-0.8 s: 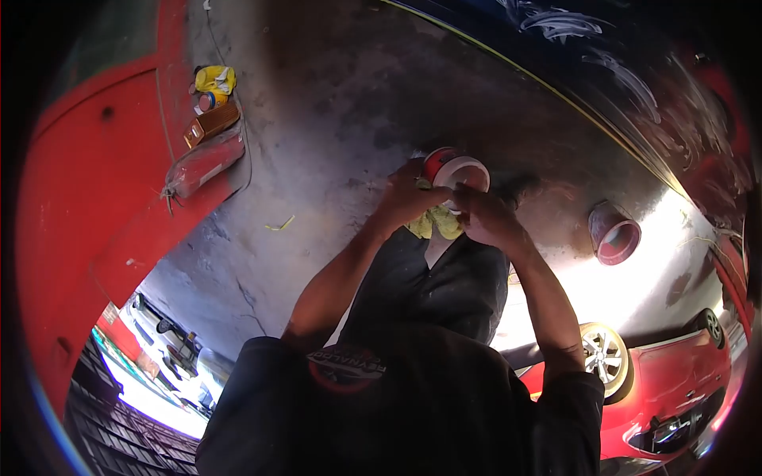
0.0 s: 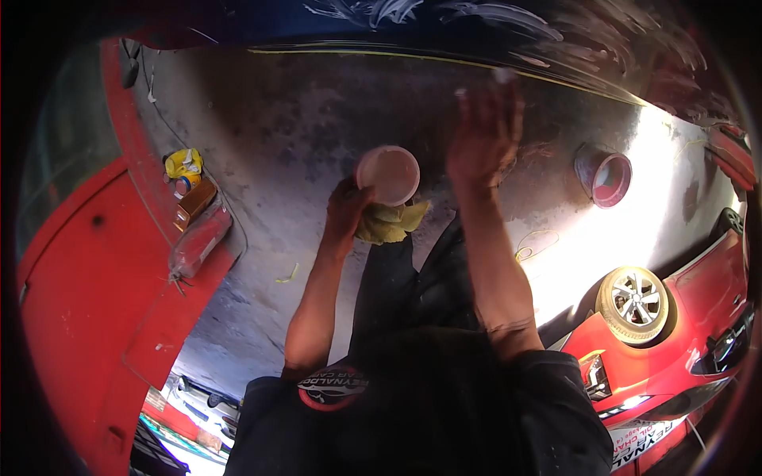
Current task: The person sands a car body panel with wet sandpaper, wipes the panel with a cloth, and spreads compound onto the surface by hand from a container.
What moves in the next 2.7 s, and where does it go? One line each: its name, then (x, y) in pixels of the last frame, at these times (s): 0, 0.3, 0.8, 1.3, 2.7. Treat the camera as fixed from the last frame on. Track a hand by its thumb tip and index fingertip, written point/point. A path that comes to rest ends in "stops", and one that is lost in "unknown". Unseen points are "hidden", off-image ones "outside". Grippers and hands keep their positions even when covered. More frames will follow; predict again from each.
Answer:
round tub of compound: (388, 175) (379, 184) (348, 190) (374, 182) (560, 177)
yellow cloth: (391, 221) (383, 228) (360, 231) (377, 230) (552, 225)
left hand: (370, 189)/(365, 175) (361, 198)/(358, 186) (343, 202)/(340, 189) (354, 200)/(353, 185) (555, 188)/(542, 173)
right hand: (468, 94)/(477, 83) (434, 95)/(457, 64) (305, 101)/(325, 55) (410, 12)/outside unknown

